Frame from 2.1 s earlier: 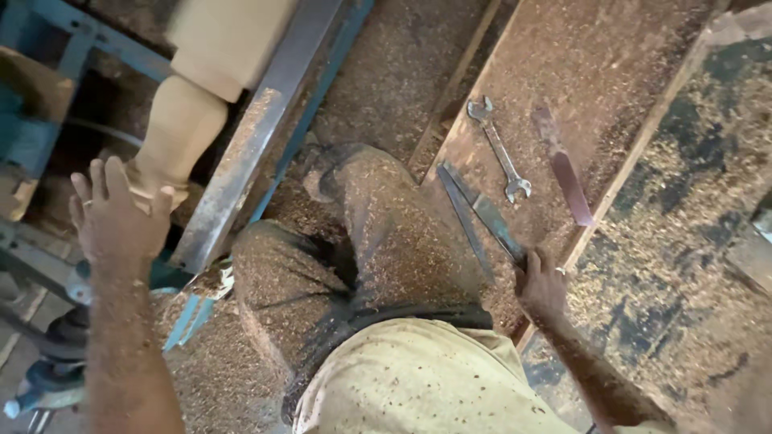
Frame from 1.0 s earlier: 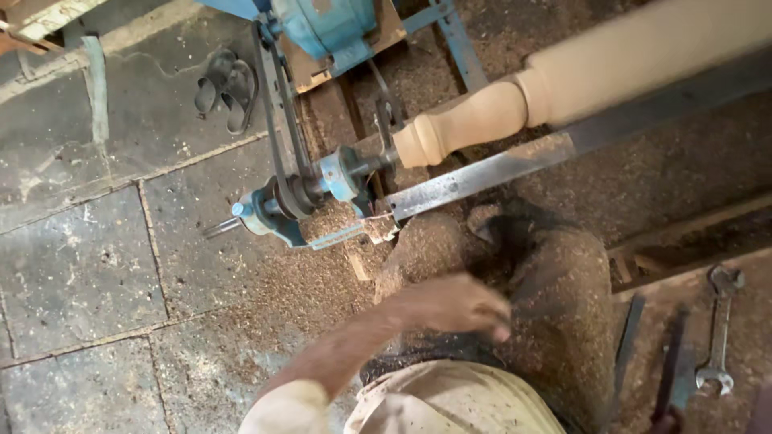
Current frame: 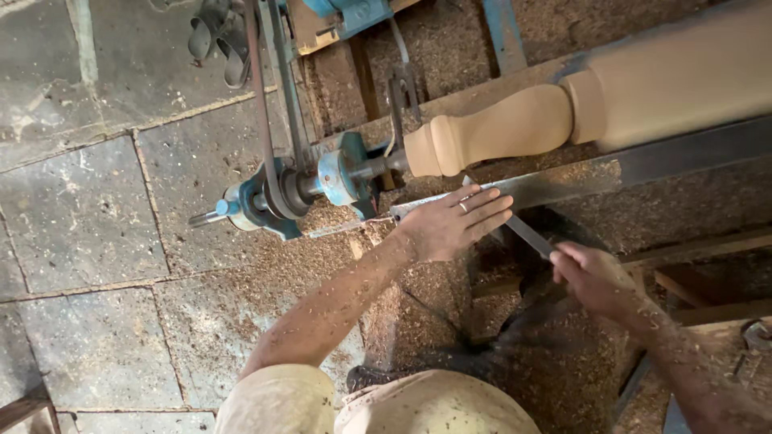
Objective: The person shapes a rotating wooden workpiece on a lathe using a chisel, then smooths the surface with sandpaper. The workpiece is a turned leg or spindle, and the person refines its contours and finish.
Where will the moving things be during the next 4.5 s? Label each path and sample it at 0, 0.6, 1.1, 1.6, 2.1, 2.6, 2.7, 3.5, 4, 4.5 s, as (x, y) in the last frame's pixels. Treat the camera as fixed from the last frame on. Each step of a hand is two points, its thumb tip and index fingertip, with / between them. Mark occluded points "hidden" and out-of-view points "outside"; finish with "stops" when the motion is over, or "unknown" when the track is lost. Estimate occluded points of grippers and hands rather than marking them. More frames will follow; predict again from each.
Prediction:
flat steel chisel: (531, 237) (537, 231) (537, 232) (530, 240) (521, 246) (510, 257) (508, 258) (488, 268) (476, 268) (463, 270)
left hand: (467, 239)/(508, 210) (479, 234)/(507, 201) (478, 233)/(507, 202) (473, 238)/(505, 204) (484, 240)/(499, 206) (486, 240)/(490, 214) (485, 240)/(490, 214) (482, 233)/(479, 216) (479, 231)/(476, 215) (473, 232)/(465, 225)
right hand: (554, 256)/(558, 266) (560, 251)/(551, 225) (558, 253)/(556, 229) (550, 264)/(548, 236) (534, 271)/(537, 243) (516, 282)/(522, 256) (515, 283)/(521, 258) (487, 292)/(500, 268) (470, 293)/(487, 269) (455, 294)/(473, 273)

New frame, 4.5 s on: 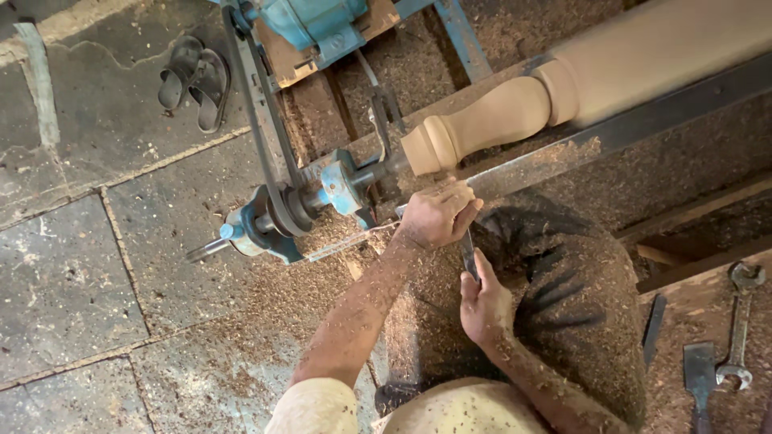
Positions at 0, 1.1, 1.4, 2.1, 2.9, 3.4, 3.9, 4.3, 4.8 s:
flat steel chisel: (468, 253) (438, 265) (436, 261) (434, 260) (446, 256) (459, 258) (473, 252) (483, 248) (491, 239)
left hand: (479, 203)/(470, 199) (468, 219)/(465, 206) (465, 211)/(463, 199) (464, 206)/(462, 195) (462, 207)/(458, 195) (469, 211)/(464, 197) (473, 213)/(467, 193) (477, 215)/(470, 191) (477, 218)/(472, 188)
right hand: (467, 275)/(478, 252) (438, 272)/(428, 277) (434, 267)/(423, 269) (432, 264)/(425, 269) (443, 264)/(436, 265) (459, 265)/(450, 268) (474, 261)/(465, 264) (487, 259)/(478, 263) (497, 255)/(488, 257)

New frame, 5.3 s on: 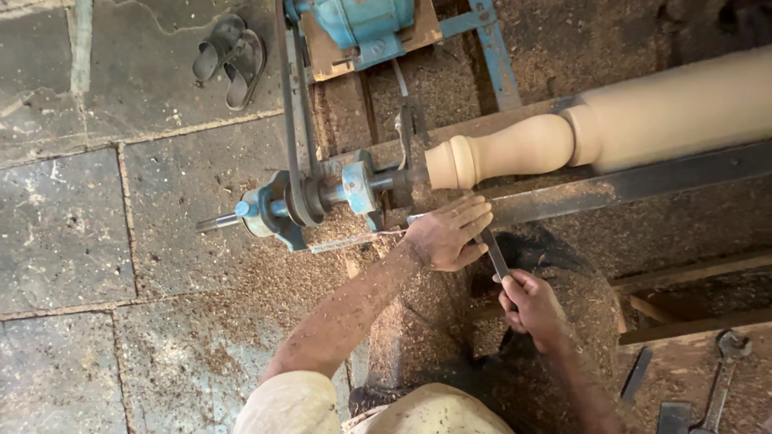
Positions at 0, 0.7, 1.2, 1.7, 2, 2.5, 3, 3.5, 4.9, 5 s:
flat steel chisel: (498, 260) (513, 254) (524, 242) (533, 234) (515, 256) (514, 254) (510, 252) (473, 281) (591, 317) (638, 360)
left hand: (483, 248)/(487, 210) (484, 250)/(493, 207) (486, 249)/(497, 205) (484, 250)/(498, 204) (487, 251)/(501, 209) (484, 249)/(497, 207) (484, 247)/(494, 207) (461, 247)/(481, 220) (461, 202)/(452, 165) (477, 181)/(463, 141)
right hand: (505, 279)/(495, 281) (523, 270)/(513, 272) (537, 257)/(526, 262) (548, 247)/(538, 252) (520, 272)/(514, 250) (520, 271)/(514, 248) (518, 271)/(511, 249) (477, 283)/(457, 277) (578, 352)/(594, 321) (617, 390)/(636, 371)

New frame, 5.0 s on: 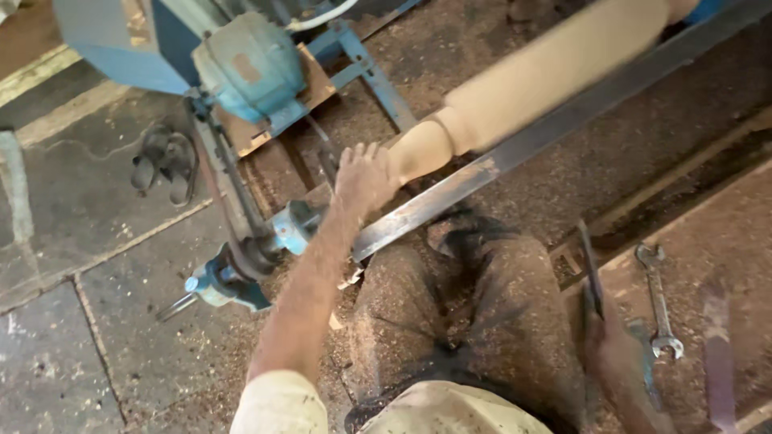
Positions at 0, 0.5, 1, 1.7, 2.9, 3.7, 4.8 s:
flat steel chisel: (595, 283) (612, 320) stops
long dark turning gouge: (575, 290) (575, 290) (601, 303) (425, 218) (425, 209) (427, 216) (423, 226)
left hand: (401, 178)/(379, 149) (378, 197)/(346, 169) (426, 227)/(389, 198) (418, 220)/(423, 198) (417, 217)/(422, 190) stops
right hand: (592, 318)/(600, 294) (579, 380)/(592, 364) (590, 339)/(607, 328) (464, 255)/(455, 233) (461, 249)/(454, 229) (456, 254)/(450, 233) (442, 262)/(440, 240)

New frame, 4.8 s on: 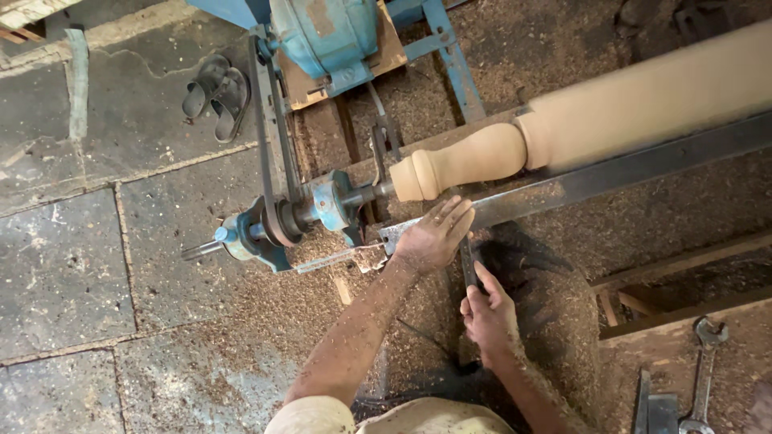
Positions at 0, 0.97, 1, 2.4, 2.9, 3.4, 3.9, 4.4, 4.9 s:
long dark turning gouge: (469, 266) (466, 269) (469, 269) (508, 252) (519, 246) (489, 265) (493, 266) (503, 263) (510, 255)
left hand: (462, 236)/(469, 210) (458, 237)/(480, 212) (458, 237)/(482, 213) (473, 243)/(483, 211) (480, 236)/(481, 205) (482, 235)/(503, 217) (481, 233)/(495, 213) (484, 231)/(493, 209) (487, 224)/(488, 204)
right hand: (469, 290)/(472, 265) (462, 291)/(469, 266) (464, 291)/(471, 266) (516, 269)/(508, 237) (526, 259)/(517, 233) (483, 293)/(491, 265) (492, 290)/(497, 263) (508, 285)/(508, 257) (520, 276)/(515, 245)

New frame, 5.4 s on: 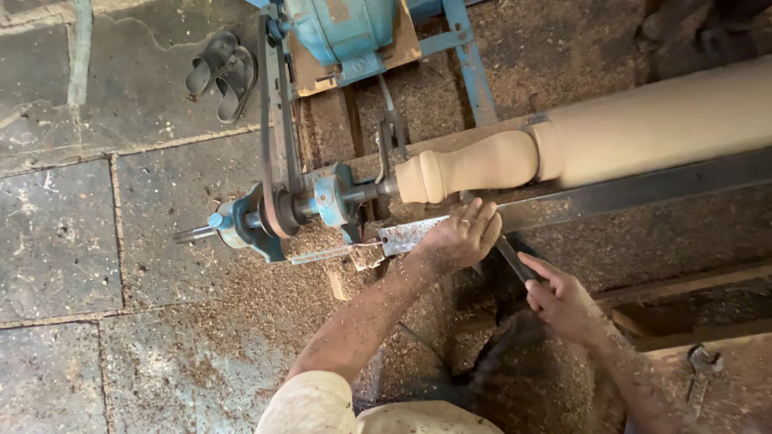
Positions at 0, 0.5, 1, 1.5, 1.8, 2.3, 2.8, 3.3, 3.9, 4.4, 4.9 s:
long dark turning gouge: (516, 263) (523, 259) (532, 252) (536, 250) (498, 276) (494, 280) (448, 287) (447, 285) stops
left hand: (490, 230)/(493, 211) (490, 230)/(492, 209) (501, 240)/(488, 206) (497, 240)/(491, 209) (483, 242)/(509, 224) (482, 248)/(497, 225) (429, 253)/(445, 233) (426, 252)/(441, 228) (425, 246)/(443, 227) stops
right hand: (530, 287)/(523, 254) (534, 278)/(526, 248) (539, 261)/(530, 236) (545, 261)/(533, 238) (497, 304)/(508, 276) (491, 306)/(498, 276) (443, 309)/(452, 282) (444, 308)/(452, 281) (446, 304)/(453, 277) stops

